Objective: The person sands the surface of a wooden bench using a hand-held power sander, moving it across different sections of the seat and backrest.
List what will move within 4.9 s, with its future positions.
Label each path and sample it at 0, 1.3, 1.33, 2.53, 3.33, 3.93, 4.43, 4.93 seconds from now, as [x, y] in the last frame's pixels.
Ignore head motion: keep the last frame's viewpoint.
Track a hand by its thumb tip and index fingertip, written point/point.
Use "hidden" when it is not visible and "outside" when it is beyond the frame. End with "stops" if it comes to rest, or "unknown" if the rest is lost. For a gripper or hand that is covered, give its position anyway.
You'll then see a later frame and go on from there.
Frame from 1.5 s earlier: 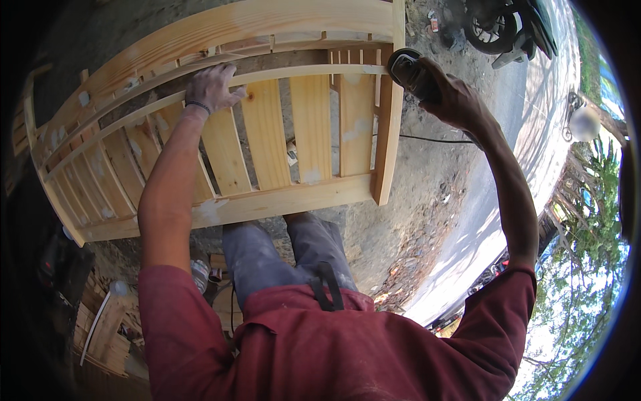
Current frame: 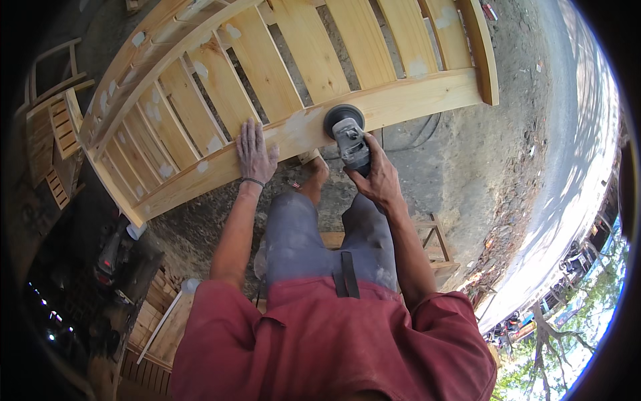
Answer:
hand-held power sander: [351, 142] [351, 127] [364, 122] [476, 123] [464, 122] [477, 132] [397, 134] [363, 150]
left hand: [276, 145]/[257, 121] [294, 159]/[266, 131] [297, 159]/[272, 130] [350, 135]/[341, 98] [346, 137]/[334, 106] [396, 126]/[401, 96] [314, 148]/[301, 121] [242, 166]/[217, 153]
right hand: [352, 170]/[369, 133] [348, 154]/[372, 117] [358, 148]/[385, 113] [466, 129]/[490, 121] [454, 132]/[477, 115] [467, 140]/[488, 129] [388, 157]/[415, 128] [356, 172]/[382, 138]

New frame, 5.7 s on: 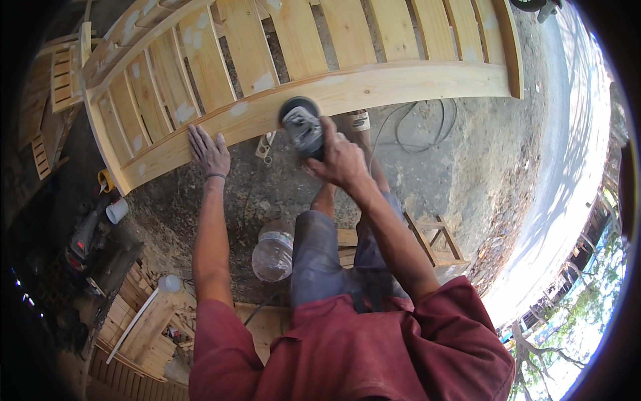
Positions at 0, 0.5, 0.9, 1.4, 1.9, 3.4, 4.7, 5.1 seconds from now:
hand-held power sander: [306, 133] [402, 116] [283, 117] [398, 91] [335, 114] [197, 151] [196, 179] [253, 164]
left hand: [219, 134]/[195, 126] [256, 128]/[229, 113] [252, 128]/[228, 112] [284, 123]/[262, 99] [253, 135]/[229, 120] [174, 160]/[156, 146] [169, 167]/[154, 150] [170, 168]/[155, 151]
right hand: [309, 160]/[327, 117] [388, 130]/[420, 105] [289, 142]/[308, 99] [386, 104]/[418, 80] [327, 136]/[354, 100] [201, 173]/[214, 136] [199, 198]/[208, 165] [243, 181]/[268, 152]

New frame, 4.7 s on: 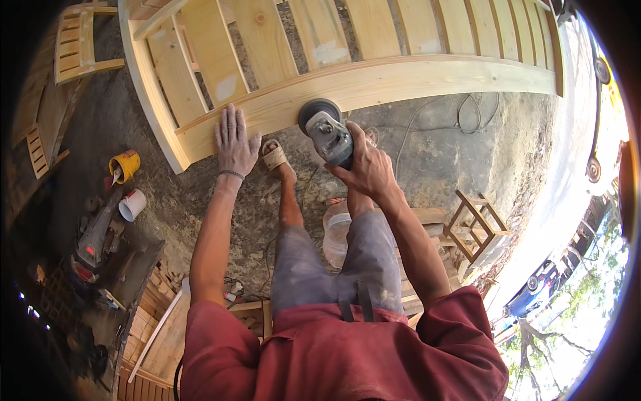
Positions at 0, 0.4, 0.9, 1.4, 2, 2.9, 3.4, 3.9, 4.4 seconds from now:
hand-held power sander: [332, 140] [411, 126] [372, 121] [264, 130] [341, 100] [347, 119] [240, 156] [233, 145] [196, 142]
left hand: [257, 132]/[237, 108] [257, 133]/[238, 109] [252, 133]/[230, 110] [183, 138]/[161, 138] [183, 136]/[167, 136] [164, 130]/[178, 122] [163, 129]/[178, 121] [166, 126]/[188, 117] [166, 128]/[194, 120]
right hand: [334, 165]/[354, 123] [398, 143]/[429, 115] [361, 138]/[393, 113] [265, 159]/[288, 115] [321, 114]/[362, 89] [325, 130]/[369, 108] [234, 177]/[260, 140] [222, 163]/[254, 132] [189, 162]/[213, 126]

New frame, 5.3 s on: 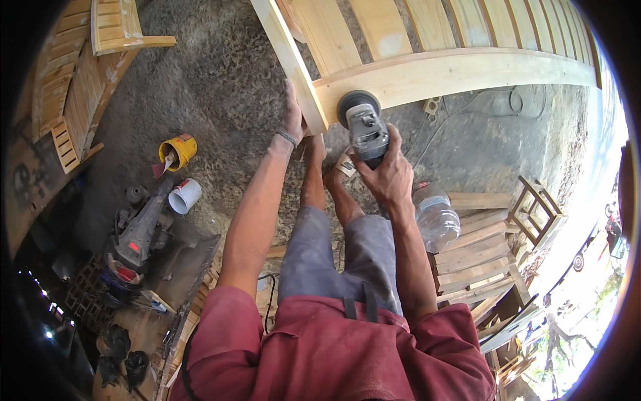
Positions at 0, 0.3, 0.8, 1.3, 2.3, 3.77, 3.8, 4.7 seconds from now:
hand-held power sander: [368, 133] [365, 127] [343, 102] [357, 140] [414, 117] [378, 133] [378, 135] [367, 139]
right hand: [358, 158]/[392, 126] [354, 151]/[389, 119] [334, 125]/[369, 89] [345, 163]/[380, 127] [400, 132]/[435, 111] [375, 97]/[360, 116] [376, 101]/[361, 117] [366, 98]/[357, 107]

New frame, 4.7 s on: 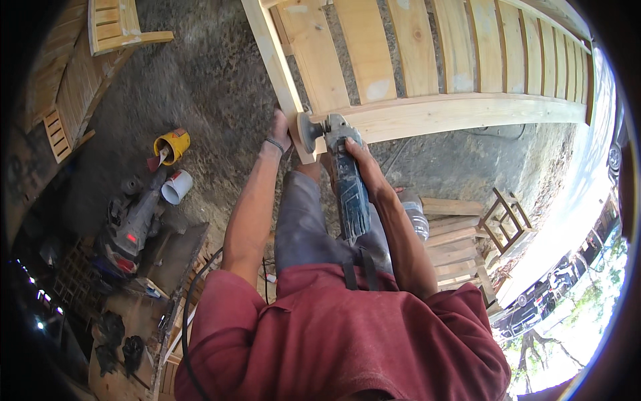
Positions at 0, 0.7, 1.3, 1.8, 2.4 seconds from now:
hand-held power sander: [347, 172] [332, 104] [324, 62] [323, 61] [341, 140]
left hand: [279, 101]/[297, 101] [266, 74]/[279, 69] [275, 68]/[285, 68] [282, 65]/[292, 65] [275, 68]/[294, 69]
right hand: [349, 141]/[341, 141] [331, 66]/[317, 84] [323, 24]/[307, 48] [320, 24]/[308, 45] [340, 106]/[330, 117]

